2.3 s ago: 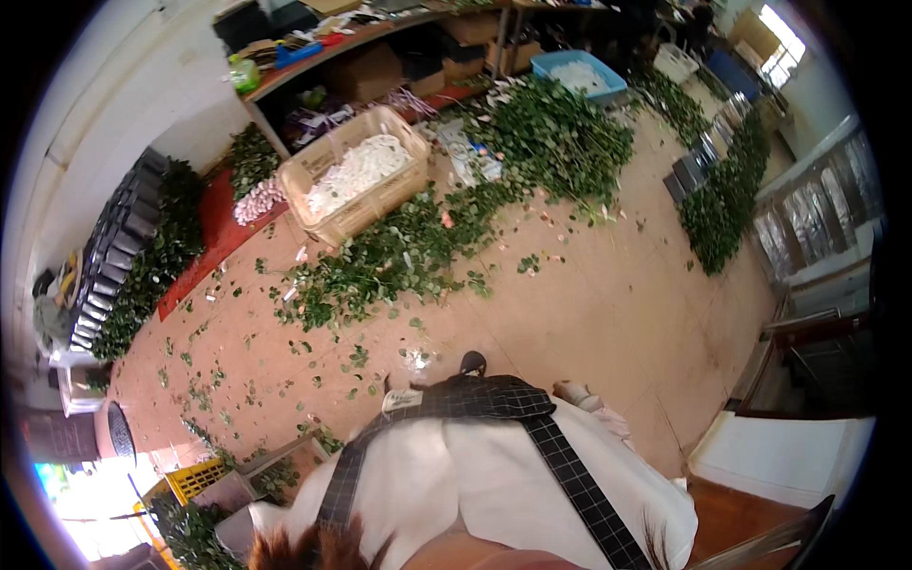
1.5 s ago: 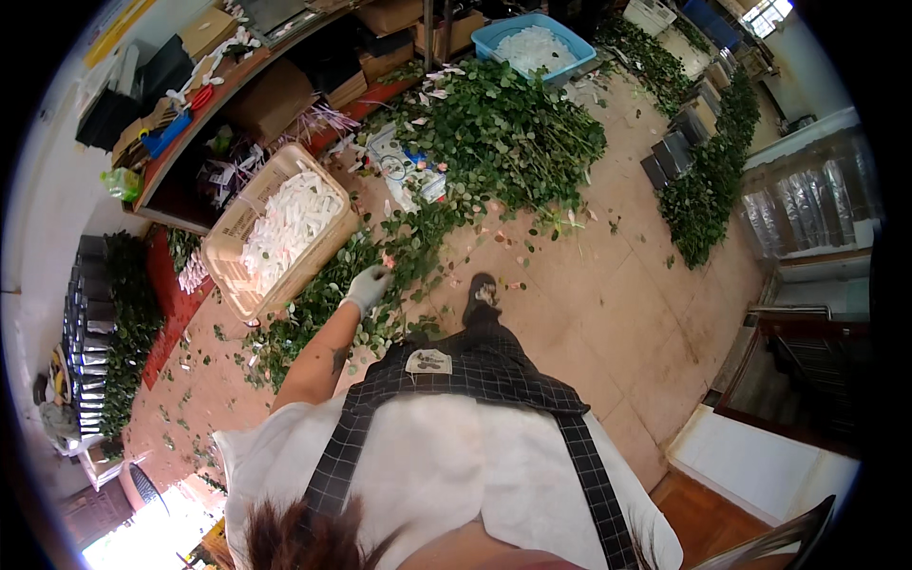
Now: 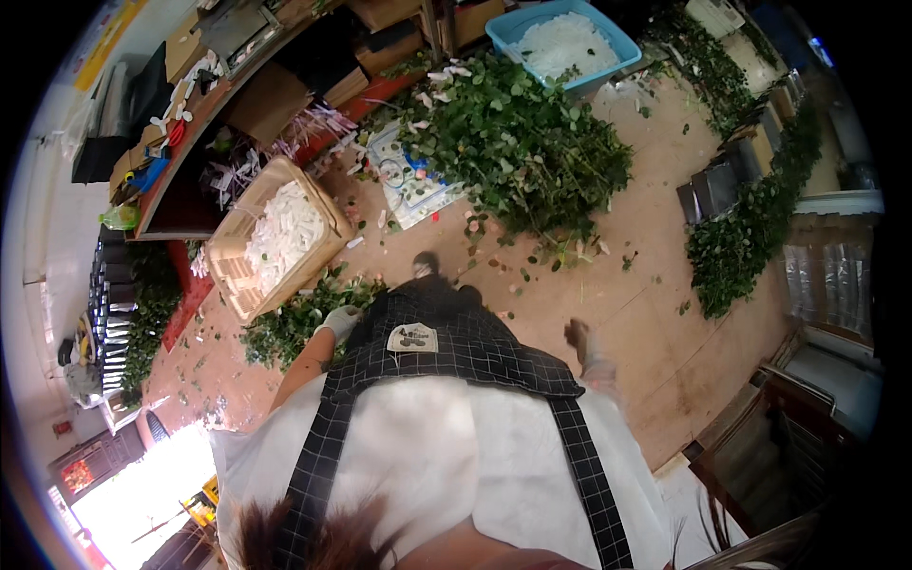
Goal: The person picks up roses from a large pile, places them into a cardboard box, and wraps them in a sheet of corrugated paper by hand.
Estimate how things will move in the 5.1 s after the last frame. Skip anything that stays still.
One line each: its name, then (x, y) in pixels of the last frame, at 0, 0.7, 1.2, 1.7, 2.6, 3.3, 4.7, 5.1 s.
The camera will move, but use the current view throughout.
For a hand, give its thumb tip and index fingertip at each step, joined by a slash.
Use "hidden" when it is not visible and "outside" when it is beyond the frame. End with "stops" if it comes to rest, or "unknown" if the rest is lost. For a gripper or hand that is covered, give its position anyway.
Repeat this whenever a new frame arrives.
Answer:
large corrugated paper sheet: hidden hidden hidden hidden hidden hidden outside (252, 17)
left hand: (361, 315)/(361, 312) (339, 325)/(342, 328) (331, 303)/(336, 303) (313, 285)/(317, 286) (238, 25)/(233, 24) (238, 37)/(239, 35) outside (245, 61)/(254, 49)
right hand: (574, 318)/(567, 321) (514, 187)/(517, 190) (468, 178)/(473, 181) (410, 116)/(413, 117) (337, 6)/(333, 4) (429, 19)/(433, 14) outside (234, 16)/(233, 23)

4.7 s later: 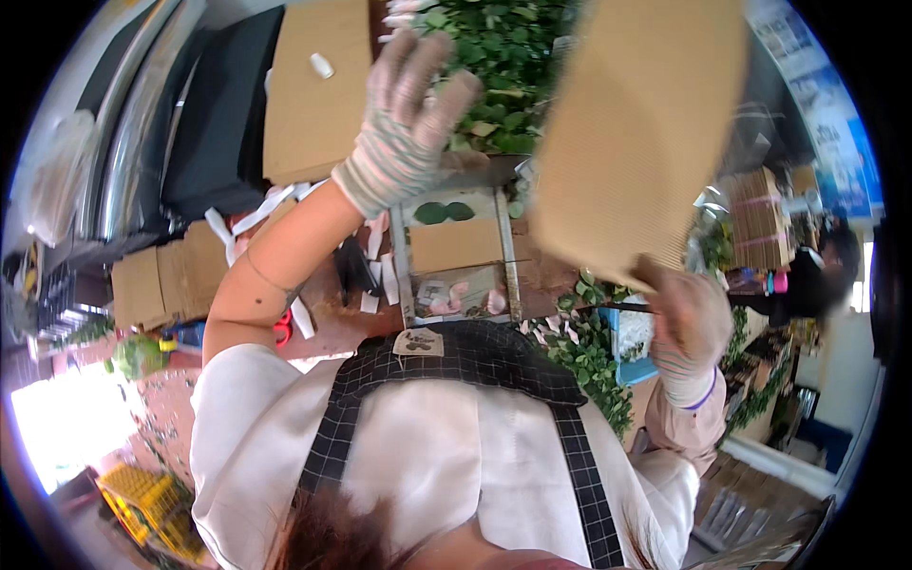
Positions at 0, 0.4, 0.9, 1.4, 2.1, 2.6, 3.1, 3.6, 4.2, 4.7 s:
large corrugated paper sheet: (638, 135) (457, 190) (452, 230) (454, 238) (454, 235) (450, 220) (450, 220) (472, 204) (480, 231) hidden
small cardboard piece: (277, 237) (277, 237) (277, 237) (277, 237) (277, 237) (283, 231) (440, 127) (435, 231) (459, 221) hidden
left hand: (477, 150)/(482, 84) (413, 277)/(434, 266) (412, 293)/(430, 280) (420, 291)/(437, 280) (412, 287)/(430, 281) (306, 253)/(287, 216) (342, 130)/(352, 126) (410, 273)/(404, 269) (450, 267)/(442, 220) unknown
right hand: (653, 299)/(646, 272) (475, 258)/(456, 251) (568, 233)/(549, 224) (547, 226)/(549, 208) (524, 253)/(517, 242) (588, 207)/(581, 204) (520, 154)/(501, 123) (448, 241)/(461, 248) (509, 223)/(486, 209) (514, 91)/(512, 80)

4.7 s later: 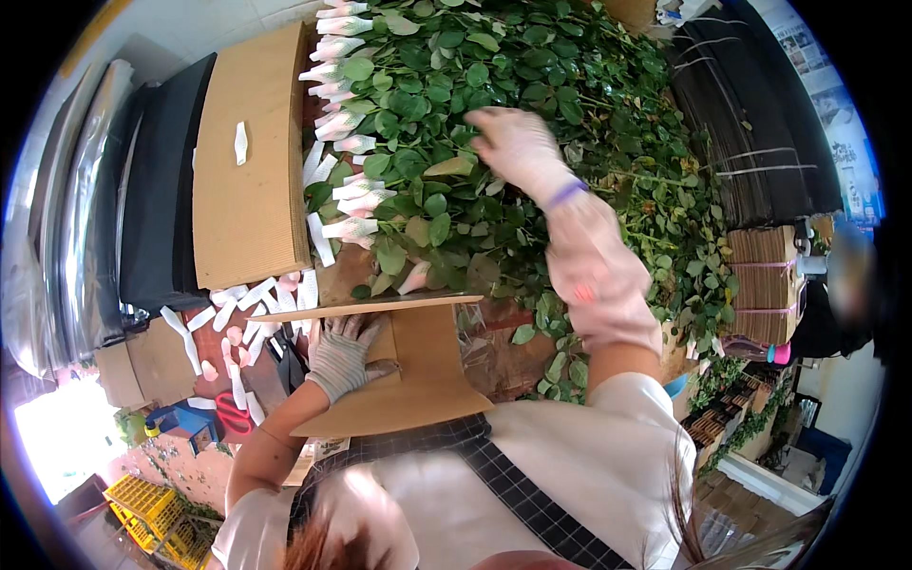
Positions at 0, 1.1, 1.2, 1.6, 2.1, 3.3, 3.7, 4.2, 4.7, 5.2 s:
pink rose with leafy stem: hidden (411, 352) (415, 369) (404, 371) (407, 371) (412, 371) (412, 370) (410, 359) stops
pink rose with leafy stem: hidden hidden hidden hidden hidden hidden (432, 161) (435, 205) (655, 16) (401, 322)
white mesh bud sleeve: hidden (384, 357) (386, 373) (333, 377) hidden hidden hidden hidden hidden hidden
white mesh bud sleeve: hidden hidden hidden hidden hidden hidden (419, 161) (420, 208) outside (371, 333)
right hand: (474, 150)/(473, 132) (423, 366)/(420, 346) (419, 376)/(421, 361) (419, 377)/(416, 367) (418, 401)/(422, 389) (483, 167)/(479, 146) (557, 133)/(555, 117) (577, 140)/(558, 125) (703, 134)/(709, 101) (452, 354)/(440, 335)

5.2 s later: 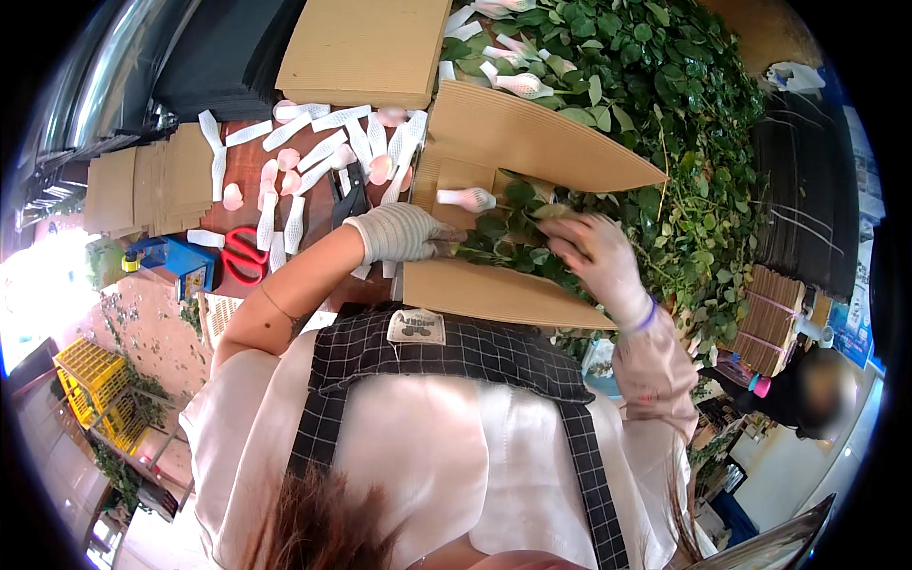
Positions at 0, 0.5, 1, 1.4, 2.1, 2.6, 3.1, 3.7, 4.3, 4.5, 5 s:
pink rose with leafy stem: (473, 249) (477, 262) (477, 260) (483, 258) (456, 255) (455, 259) (454, 264) (455, 257) (455, 250) stops
pink rose with leafy stem: (492, 202) (491, 205) (495, 225) (762, 313) (468, 232) (474, 234) (469, 242) (459, 235) (447, 227) stops
pink rose with leafy stem: hidden hidden hidden hidden hidden hidden (532, 70) (518, 252) (467, 206) (464, 213) (455, 205)
white mesh bud sleeve: (466, 198) (467, 203) (474, 221) (784, 314) (450, 226) (374, 177) (367, 175) (367, 175) (367, 175) (367, 175) hidden
white mesh bud sleeve: hidden hidden hidden hidden hidden hidden (507, 59) (475, 256) (447, 204) (450, 208) (372, 175)
left hand: (441, 249)/(456, 237) (442, 254)/(450, 248) (434, 257)/(451, 245) (445, 254)/(462, 241) (422, 221)/(412, 213) (449, 254)/(461, 222) (447, 267)/(456, 229) (452, 251)/(454, 224) (443, 248)/(453, 226) (442, 217)/(445, 195) (386, 193)/(380, 158)
right hand: (551, 247)/(546, 224) (508, 221)/(515, 212) (523, 236)/(528, 230) (734, 298)/(750, 276) (484, 246)/(488, 237) (493, 247)/(490, 236) (619, 165)/(623, 145) (641, 274)/(641, 243) (489, 221)/(491, 214) (486, 228)/(485, 219) (485, 220)/(480, 211)

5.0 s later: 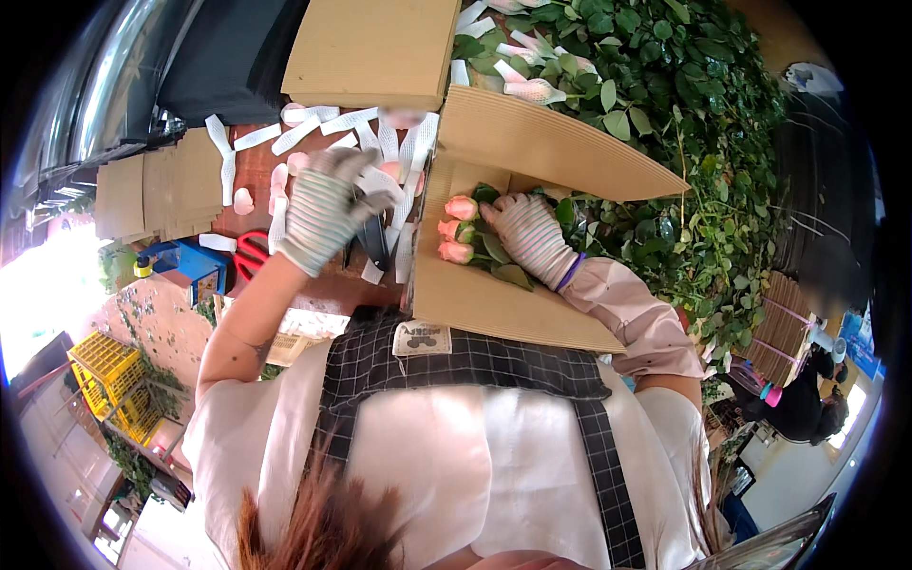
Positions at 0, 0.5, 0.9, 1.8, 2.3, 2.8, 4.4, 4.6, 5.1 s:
pink rose with leafy stem: hidden (553, 102) (586, 110) (665, 241) (683, 263) (486, 181) (481, 190) stops
white mesh bud sleeve: hidden (526, 95) (557, 101) (674, 242) (445, 211) hidden hidden hidden hidden
left hand: (394, 202)/(386, 166) (455, 251)/(470, 225) (458, 248)/(471, 219) (715, 297)/(718, 220) (451, 209)/(461, 175) (456, 237)/(461, 212) (456, 218)/(442, 179) (470, 209)/(455, 179) (467, 247)/(460, 230)
right hand: (497, 224)/(492, 214) (647, 208)/(644, 193) (698, 176)/(702, 158) (653, 251)/(679, 208) (685, 257)/(688, 208) (521, 216)/(511, 178) (510, 210)/(500, 187) stops

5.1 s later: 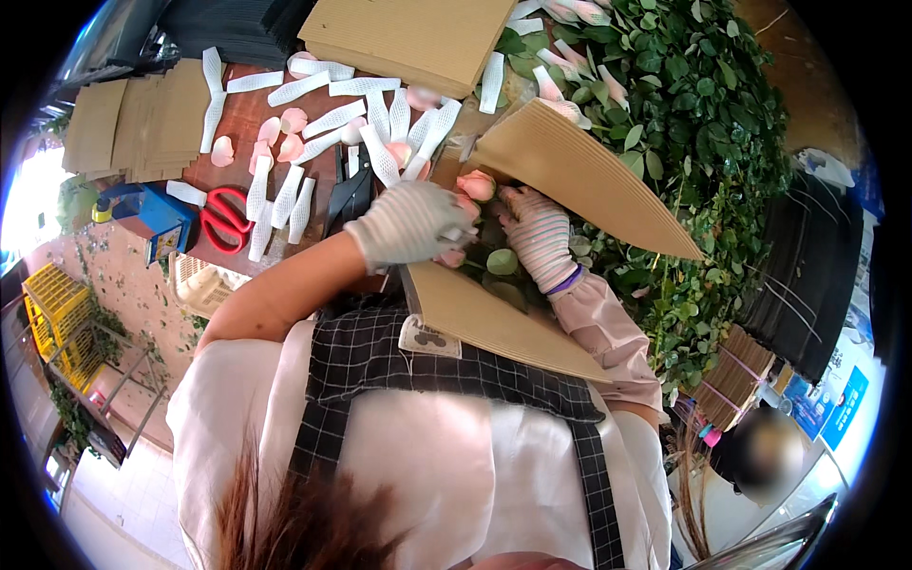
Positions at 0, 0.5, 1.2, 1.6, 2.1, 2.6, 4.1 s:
left hand: (459, 247)/(455, 228) (457, 193)/(462, 176) (459, 193)/(465, 175) (488, 222)/(494, 210) (439, 207)/(433, 186) (468, 229)/(486, 194) (621, 113)/(652, 114)
right hand: (499, 213)/(503, 193) (499, 210)/(504, 193) (500, 211)/(504, 194) (500, 210)/(505, 194) (499, 215)/(501, 192) (497, 216)/(501, 200) (736, 290)/(755, 263)

